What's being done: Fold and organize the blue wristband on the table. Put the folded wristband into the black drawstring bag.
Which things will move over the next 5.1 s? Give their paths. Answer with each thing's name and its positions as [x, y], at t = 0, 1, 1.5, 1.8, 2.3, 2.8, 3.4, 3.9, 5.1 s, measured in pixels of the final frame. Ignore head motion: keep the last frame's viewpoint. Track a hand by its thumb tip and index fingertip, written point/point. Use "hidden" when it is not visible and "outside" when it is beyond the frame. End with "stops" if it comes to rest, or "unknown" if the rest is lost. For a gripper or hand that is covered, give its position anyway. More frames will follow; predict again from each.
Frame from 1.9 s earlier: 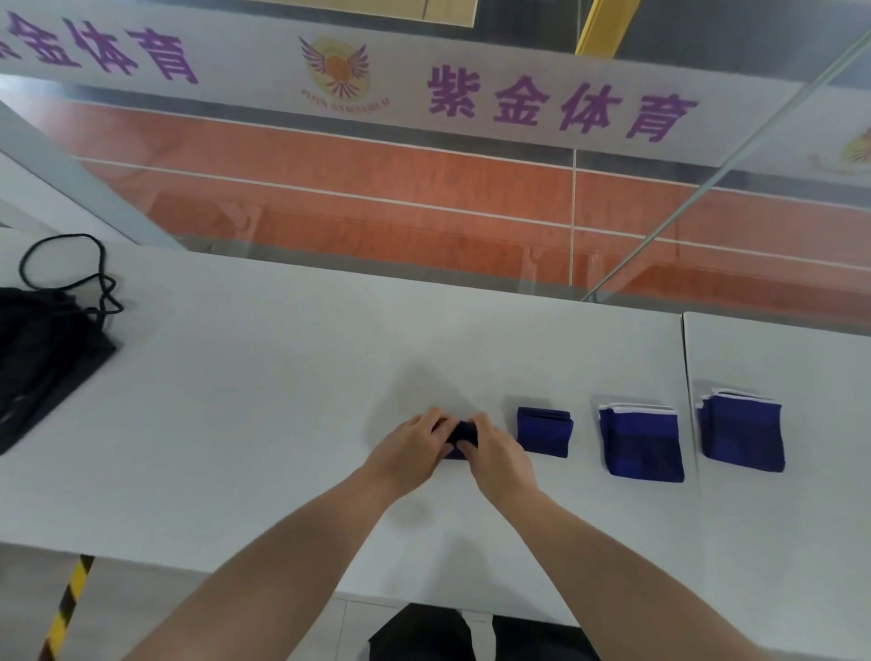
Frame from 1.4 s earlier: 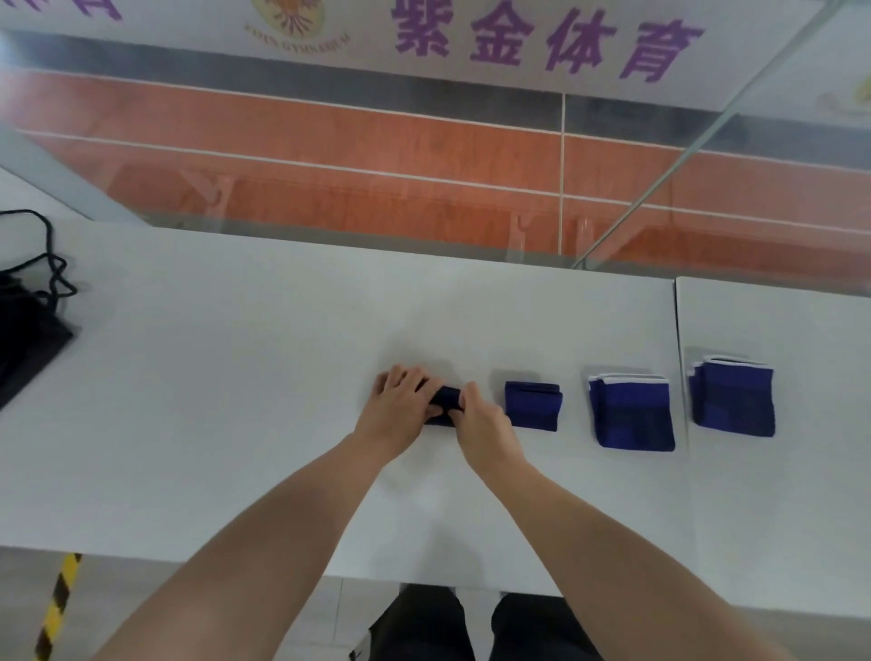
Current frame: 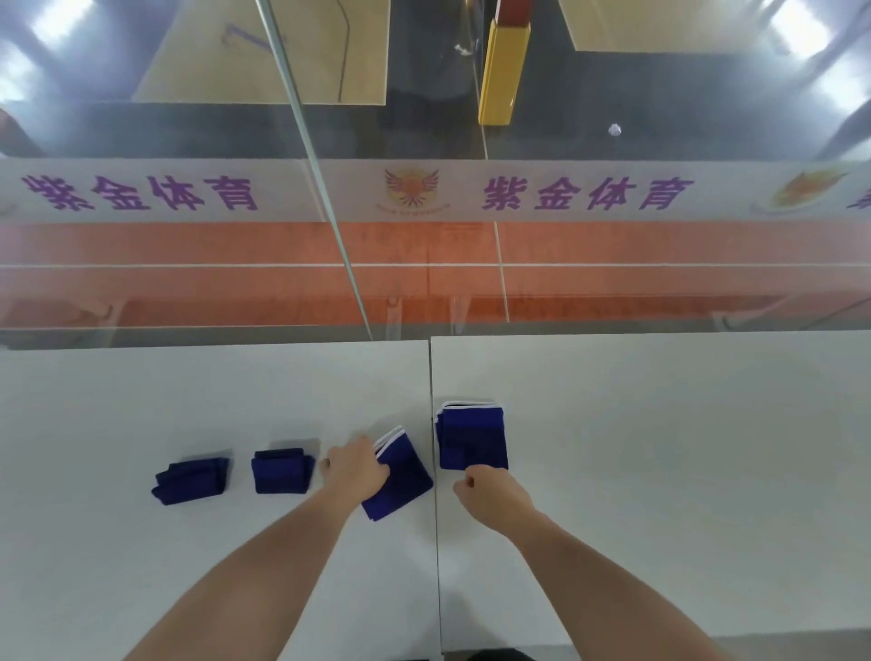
large blue band with white trim: [395, 476] [478, 452] [478, 427] [481, 448] [406, 506] outside outside outside outside
large blue band with white trim: [472, 436] [472, 436] [472, 436] [485, 472] [422, 519] outside outside outside hidden
left hand: [380, 463]/[371, 453] [456, 454]/[454, 454] [460, 429]/[452, 395] [472, 444]/[455, 413] [404, 504]/[380, 495] outside outside outside outside
right hand: [466, 487]/[470, 500] [502, 451]/[510, 446] [503, 432]/[522, 444] [495, 461]/[493, 479] [411, 483]/[413, 489] [58, 659]/[94, 655] outside outside outside

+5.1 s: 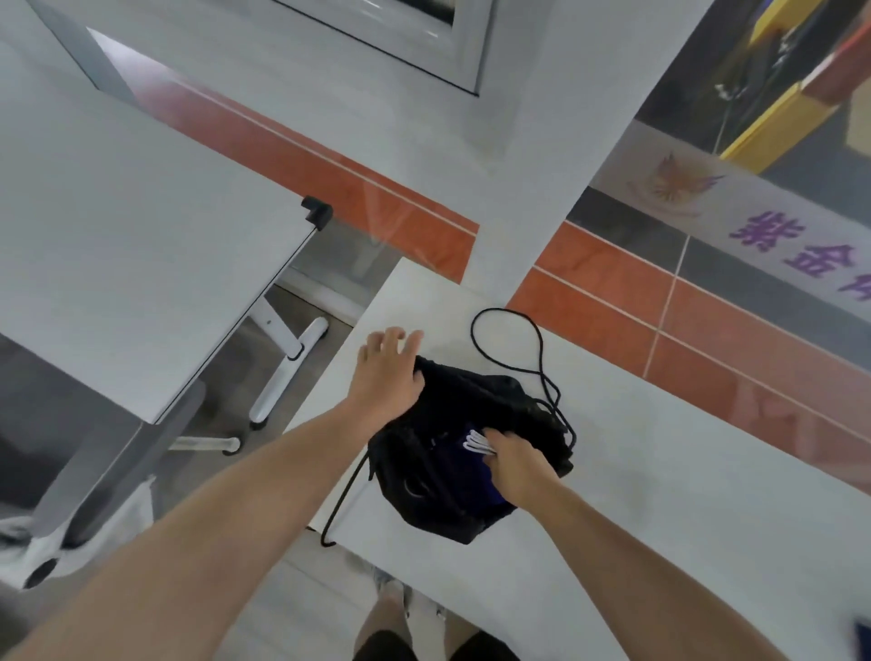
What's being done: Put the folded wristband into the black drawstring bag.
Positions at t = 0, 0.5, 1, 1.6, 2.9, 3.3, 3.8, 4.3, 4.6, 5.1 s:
large blue band with white trim: [465, 466] [473, 452] [462, 434] [432, 433] [399, 431] stops
black drawstring bag: [460, 447] [455, 452] [434, 444] [439, 447] [416, 423] [402, 386] stops
left hand: [411, 372]/[414, 342] [390, 482]/[418, 427] [400, 392]/[408, 374] [412, 419]/[418, 407] [529, 451]/[499, 450] [651, 543]/[637, 551] outside/[851, 642] outside outside outside
right hand: [488, 455]/[483, 429] [507, 455]/[499, 425] [490, 423]/[481, 412] [455, 406]/[467, 410] [582, 422]/[584, 430] [760, 618]/[755, 624] outside outside outside outside

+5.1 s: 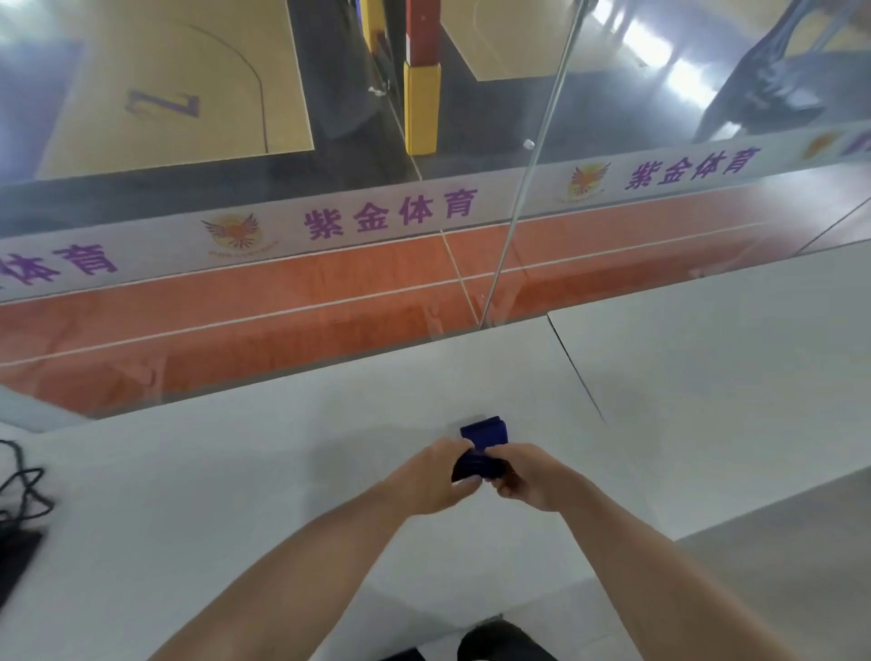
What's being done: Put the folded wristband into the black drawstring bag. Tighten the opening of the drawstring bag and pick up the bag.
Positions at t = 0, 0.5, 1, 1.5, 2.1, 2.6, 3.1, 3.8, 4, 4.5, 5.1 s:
small folded blue wristband: [478, 466] [493, 438] [493, 435] [436, 472] outside outside outside outside outside outside outside
small folded blue wristband: [485, 433] [485, 433] [495, 445] [440, 484] outside outside outside hidden hidden hidden hidden
black drawstring bag: [14, 562] [14, 562] [14, 562] [14, 562] [14, 562] outside outside outside outside outside outside
left hand: [475, 475]/[471, 456] [491, 447]/[473, 424] [490, 454]/[475, 425] [438, 492]/[426, 466] outside outside outside outside outside outside outside
right hand: [487, 455]/[481, 463] [509, 440]/[511, 430] [499, 447]/[510, 441] [447, 491]/[440, 445] outside outside outside outside outside outside outside

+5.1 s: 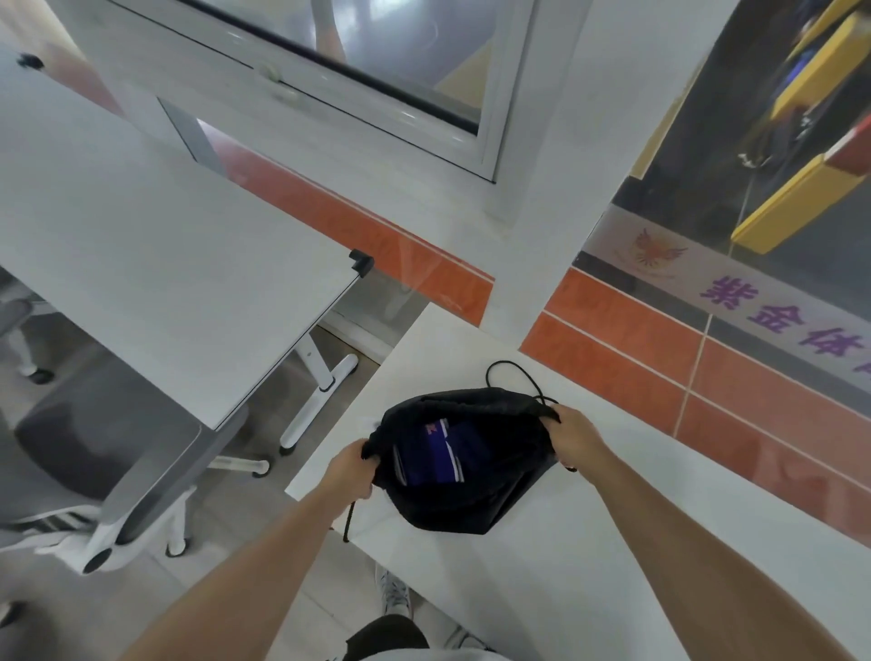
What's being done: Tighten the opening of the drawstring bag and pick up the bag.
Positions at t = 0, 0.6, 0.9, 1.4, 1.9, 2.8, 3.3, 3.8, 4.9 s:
black drawstring bag: [460, 458] [488, 423] [494, 429] [496, 428] [492, 433] [481, 434] [491, 448] [493, 439] [550, 464]
left hand: [372, 461]/[377, 464] [371, 372]/[381, 371] [375, 352]/[374, 365] [358, 348]/[355, 359] [422, 410]/[407, 425] [361, 367]/[338, 382] [469, 406]/[449, 428] [394, 370]/[372, 386] [533, 423]/[526, 397]
right hand: [545, 417]/[542, 428] [612, 386]/[628, 412] [615, 403]/[641, 446] [690, 390]/[703, 426] [613, 449]/[606, 490] [588, 394]/[610, 418] [576, 442]/[572, 485] [608, 409]/[647, 429] [577, 421]/[586, 433]

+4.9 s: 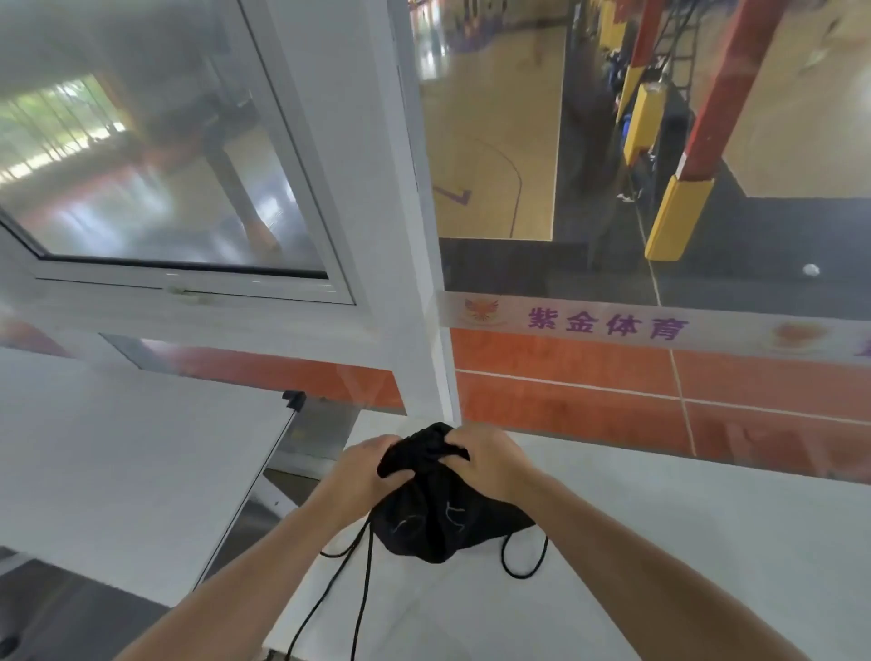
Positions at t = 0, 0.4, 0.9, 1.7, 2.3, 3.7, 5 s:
black drawstring bag: [438, 499] [552, 563] outside hidden hidden hidden hidden
left hand: [413, 470]/[408, 453] [526, 492]/[553, 467] outside unknown
right hand: [444, 455]/[456, 462] [615, 521]/[615, 530] unknown

